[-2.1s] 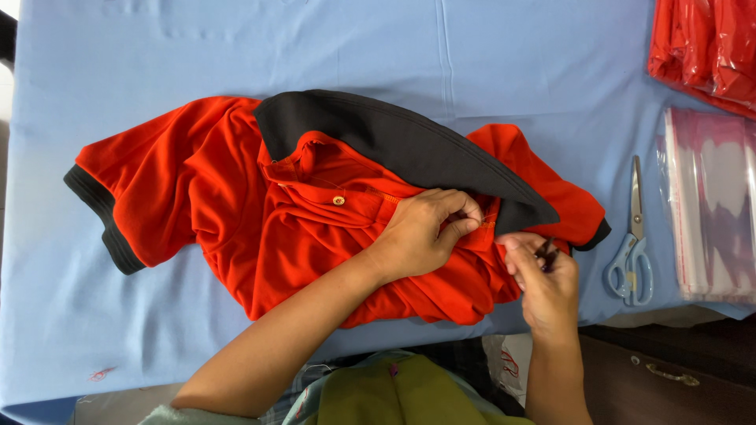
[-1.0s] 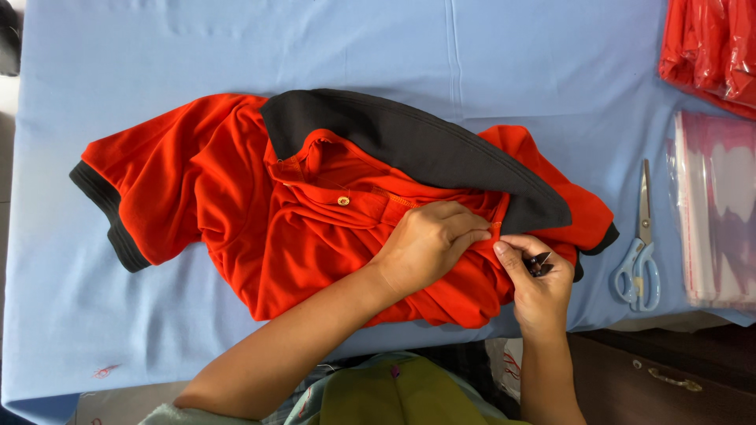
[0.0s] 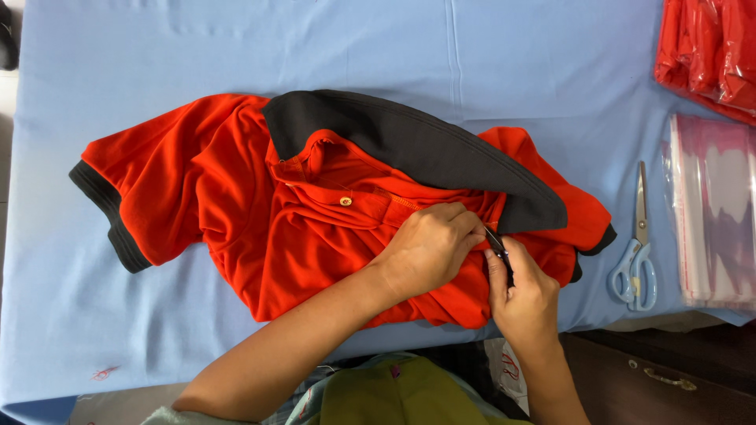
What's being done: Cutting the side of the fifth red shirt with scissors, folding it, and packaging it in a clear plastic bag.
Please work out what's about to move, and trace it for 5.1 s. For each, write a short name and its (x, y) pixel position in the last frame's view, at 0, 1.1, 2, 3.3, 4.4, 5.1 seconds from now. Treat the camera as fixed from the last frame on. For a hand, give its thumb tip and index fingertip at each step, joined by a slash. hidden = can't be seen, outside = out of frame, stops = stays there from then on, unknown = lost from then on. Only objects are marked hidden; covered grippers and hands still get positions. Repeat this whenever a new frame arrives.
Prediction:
small black thread snips: (500, 251) (495, 266) (488, 257) (475, 251) (467, 224) (433, 237)
left hand: (480, 238)/(475, 243) (460, 235)/(457, 243) (451, 231)/(453, 244) (455, 249)/(450, 248) (407, 222)/(401, 227) (401, 219)/(397, 229)
right hand: (494, 261)/(499, 247) (486, 278)/(495, 263) (483, 271)/(484, 260) (476, 269)/(482, 254) (455, 237)/(457, 229) (433, 254)/(441, 240)

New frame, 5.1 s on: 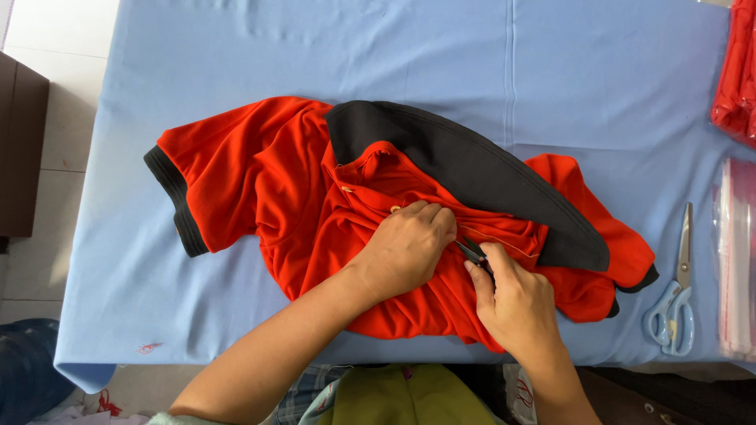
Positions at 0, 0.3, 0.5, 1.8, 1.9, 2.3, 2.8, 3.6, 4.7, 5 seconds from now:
red polo shirt with black collar: (402, 216) (400, 216) (407, 233) (407, 233) (407, 233) (413, 233) (425, 242) (413, 239) stops
small black thread snips: (475, 255) (470, 250) (487, 255) (502, 263) (531, 277) (446, 226) (497, 183) (405, 241) (420, 184) (407, 193)
left hand: (447, 234)/(442, 243) (449, 235)/(441, 246) (425, 207)/(429, 216) outside unknown
right hand: (474, 272)/(482, 259) (472, 267)/(478, 256) (481, 267)/(482, 257) (488, 277)/(490, 268) (498, 275)/(514, 285) (421, 238)/(424, 226) (454, 189)/(467, 204) (381, 262)/(381, 250) (410, 200)/(413, 194) (404, 212)/(419, 209)

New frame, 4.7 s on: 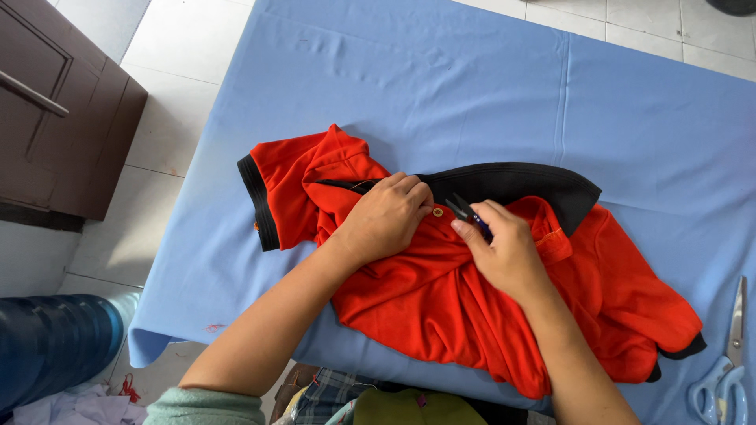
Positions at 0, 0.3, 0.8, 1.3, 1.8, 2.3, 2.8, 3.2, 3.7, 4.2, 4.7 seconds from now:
small black thread snips: (469, 216) (455, 223) (452, 227) (469, 215) (419, 199) (421, 201) (406, 209) stops
left hand: (433, 215)/(422, 213) (434, 214)/(422, 215) (435, 217)/(425, 218) (399, 174)/(403, 181) (385, 164)/(390, 169) (378, 201)/(381, 199) (382, 199)/(377, 201) stops
right hand: (459, 228)/(461, 224) (451, 239)/(464, 239) (451, 240)/(460, 244) (459, 227)/(460, 235) (413, 211)/(417, 218) (413, 214)/(418, 225) (406, 224)/(416, 225) (403, 219)/(413, 223) stops

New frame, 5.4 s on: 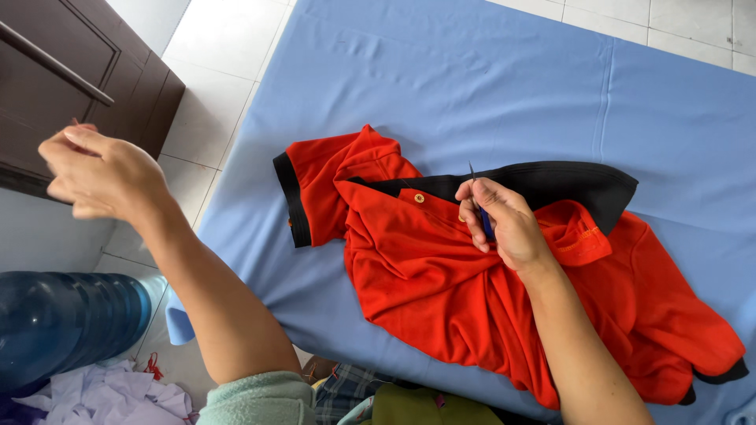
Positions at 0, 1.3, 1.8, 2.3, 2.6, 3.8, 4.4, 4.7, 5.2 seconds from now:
small black thread snips: (482, 210) (541, 193) (475, 200) (457, 202) (455, 203) (529, 191) (526, 246) (463, 299) (484, 280)
left hand: (81, 145)/(85, 137) (379, 181)/(388, 171) (430, 194)/(432, 191) (440, 203)/(443, 199) (438, 204)/(440, 201) (414, 209)/(411, 196) (343, 154)/(361, 170) (346, 181)/(351, 177) (379, 199)/(380, 191)
right hand: (479, 187)/(461, 208) (503, 200)/(511, 199) (467, 205)/(462, 200) (453, 210)/(447, 217) (450, 210)/(444, 221) (498, 193)/(517, 208) (530, 202)/(526, 232) (464, 288)/(459, 270) (452, 273)/(459, 280)

